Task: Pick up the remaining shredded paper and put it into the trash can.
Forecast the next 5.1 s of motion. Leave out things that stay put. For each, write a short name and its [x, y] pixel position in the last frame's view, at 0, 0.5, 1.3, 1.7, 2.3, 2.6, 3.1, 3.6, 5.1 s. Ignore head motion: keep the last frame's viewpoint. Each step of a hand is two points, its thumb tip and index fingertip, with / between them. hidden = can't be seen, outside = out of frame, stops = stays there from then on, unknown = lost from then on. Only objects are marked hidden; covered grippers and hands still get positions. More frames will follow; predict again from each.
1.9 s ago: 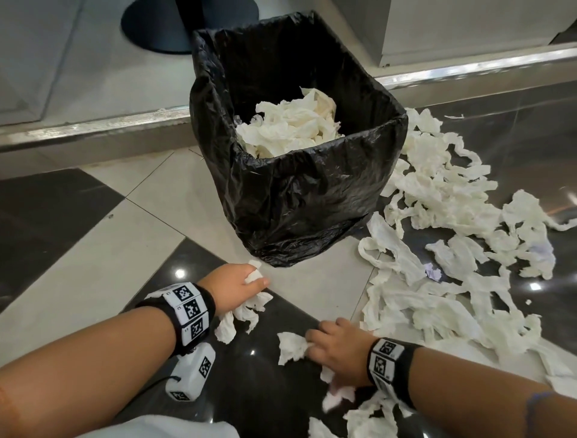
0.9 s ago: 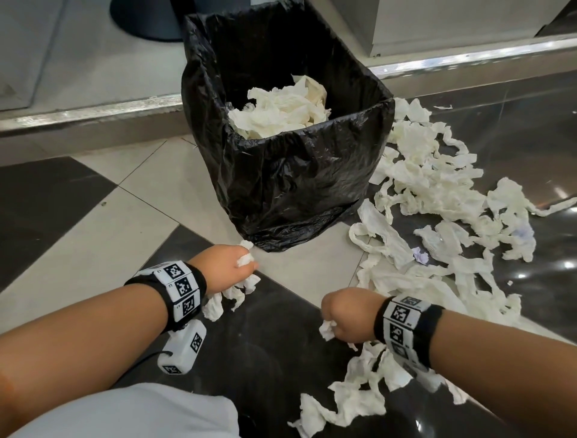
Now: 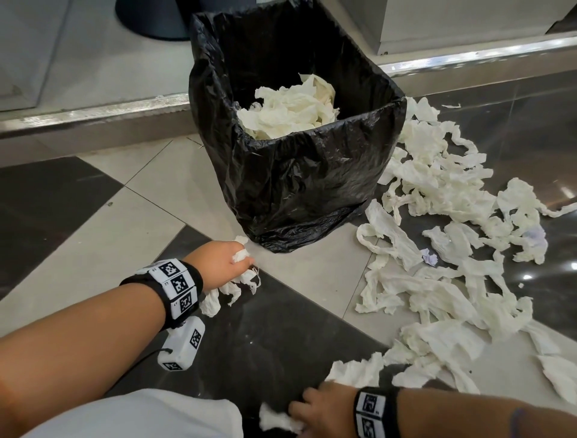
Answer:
crumpled white paper shreds: [231, 283] [213, 265] [109, 11] [289, 92] hidden hidden hidden hidden hidden
handful of white paper scraps: [347, 379] [287, 180] hidden hidden hidden hidden hidden hidden hidden
small tangle of white paper strips: hidden [410, 366] [410, 366] [410, 366] [410, 366] [410, 366] [433, 355] [361, 340] [316, 330]
large bunch of white paper strips: [446, 330] [446, 330] [446, 330] [446, 330] [456, 270] [480, 232] outside outside [495, 269]
left hand: [253, 256]/[240, 262] [221, 241]/[216, 248] outside [309, 73]/[306, 26] [294, 183]/[295, 179] [364, 250]/[351, 250] [412, 381]/[455, 377] [385, 335]/[372, 328] [341, 323]/[332, 308]
right hand: outside/[324, 436] [291, 169]/[287, 173] [339, 51]/[330, 40] [440, 191]/[428, 189] [425, 253]/[401, 245] [431, 233]/[430, 221] [524, 205]/[505, 194] outside/[532, 361] [435, 254]/[422, 233]

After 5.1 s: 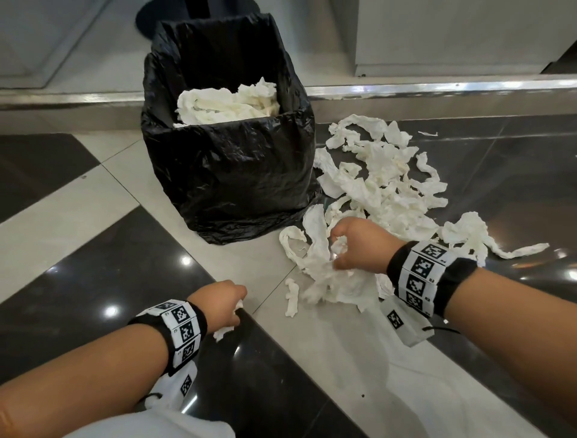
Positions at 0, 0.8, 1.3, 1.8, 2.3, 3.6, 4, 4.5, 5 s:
small tangle of white paper strips: [229, 322] [177, 300] [106, 208] [220, 40] hidden hidden hidden hidden hidden
large bunch of white paper strips: [341, 275] outside hidden hidden hidden hidden hidden hidden hidden
looped white paper strips: [308, 239] [308, 239] [308, 239] [308, 239] [314, 245] [382, 276] [340, 229] [356, 175] [226, 57]
small white paper scrap: [291, 297] [291, 297] [291, 297] [291, 297] [291, 297] [273, 297] [228, 276] [225, 277] [233, 235]
left hand: [239, 316]/[238, 301] [173, 281]/[159, 289] [80, 184]/[87, 193] [230, 1]/outside [231, 148]/[237, 144] [266, 298]/[270, 295] [217, 279]/[223, 276] [209, 276]/[219, 274] [228, 243]/[227, 240]
right hand: [331, 263]/[327, 242] outside [280, 44]/[294, 23] [363, 170]/[357, 166] [335, 272]/[315, 261] [377, 280]/[367, 267] [341, 236]/[336, 233] [341, 141]/[340, 152] [219, 10]/outside

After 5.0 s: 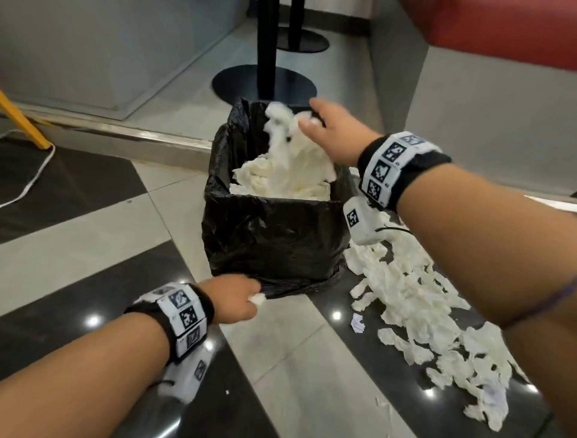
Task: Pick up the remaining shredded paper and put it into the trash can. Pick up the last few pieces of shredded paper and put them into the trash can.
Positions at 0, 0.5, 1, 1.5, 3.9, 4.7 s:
small white paper scrap: [258, 299] [302, 125] hidden hidden hidden hidden
large clump of shredded white paper: [410, 298] [410, 298] [408, 296] [434, 287] [309, 154] hidden
white and lilac paper scraps: hidden hidden hidden hidden [410, 315] [379, 332]
left hand: [254, 309]/[252, 303] [306, 142]/[292, 121] [373, 177]/[373, 171] [384, 291]/[392, 279] [280, 146]/[268, 129] [368, 344]/[383, 339]
right hand: [302, 117]/[310, 99] [473, 286]/[469, 281] [428, 293]/[413, 289] [471, 253]/[452, 262] [328, 131]/[318, 104] [507, 406]/[453, 384]

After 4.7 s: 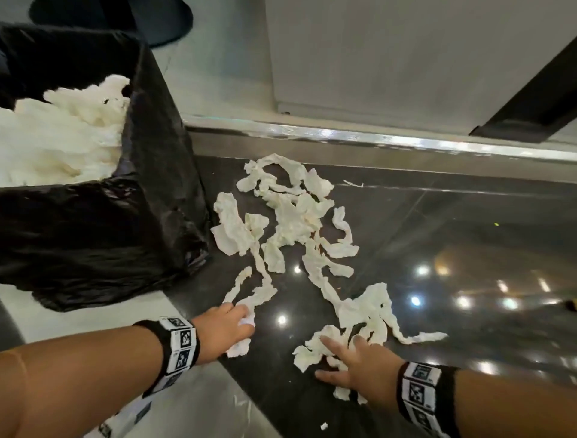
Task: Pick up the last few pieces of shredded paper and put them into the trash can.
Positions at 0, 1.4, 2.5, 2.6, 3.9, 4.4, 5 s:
white and lilac paper scraps: [243, 321] [187, 342] [173, 336] [164, 321] hidden hidden hidden
clump of white paper shreds: [352, 334] [311, 280] [65, 80] [65, 80] hidden hidden hidden
short white paper strip: hidden [345, 322] [345, 322] [345, 322] [316, 278] outside hidden
left hand: [227, 339]/[249, 328] [194, 325]/[199, 328] [162, 357]/[167, 353] [155, 341]/[167, 340] [80, 121]/[78, 111] outside outside
right hand: [365, 380]/[314, 368] [310, 290]/[320, 295] [61, 40]/outside [163, 82]/[154, 46] [323, 284]/[304, 284] outside [317, 163]/[305, 158]

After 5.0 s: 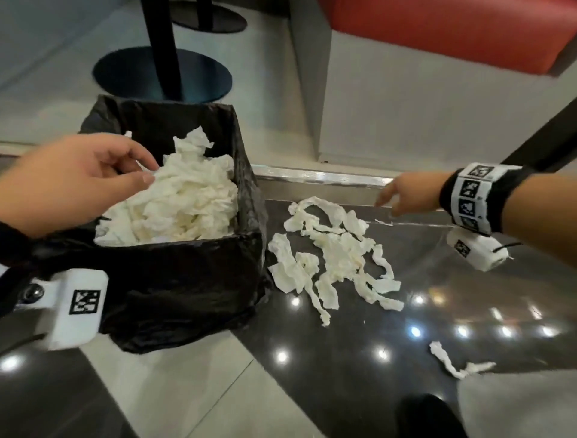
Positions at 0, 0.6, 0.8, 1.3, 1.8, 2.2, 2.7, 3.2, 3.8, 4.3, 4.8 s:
twisted white paper strip: [458, 366] [420, 339] [430, 318] [387, 284] [414, 236] [423, 239] [389, 251] [432, 104] hidden hidden hidden
bunch of white paper shreds: [293, 268] [293, 268] [293, 255] [321, 284] [326, 290] [330, 277] [338, 247] [213, 123] hidden hidden hidden
long looped white paper strip: [325, 219] [325, 219] [325, 219] [325, 219] [325, 219] [325, 219] [325, 219] [325, 219] [325, 219] [329, 236] [332, 224]
left hand: [160, 178]/[155, 171] [346, 235]/[344, 234] [322, 294]/[316, 259] [313, 274]/[320, 274] [322, 294]/[322, 287] [331, 296]/[331, 293] [343, 240]/[343, 237] [257, 96]/[220, 92] [157, 156]/[163, 150] [310, 161]/[313, 159] [323, 266]/[320, 257]
right hand: [391, 213]/[375, 208] [425, 372]/[423, 356] [426, 335]/[423, 325] [373, 295]/[359, 273] [388, 249]/[387, 244] [399, 252]/[399, 245] [375, 256]/[379, 259] [356, 132]/[382, 128] [256, 97]/[242, 80] [343, 295]/[317, 265] [355, 194]/[359, 201]

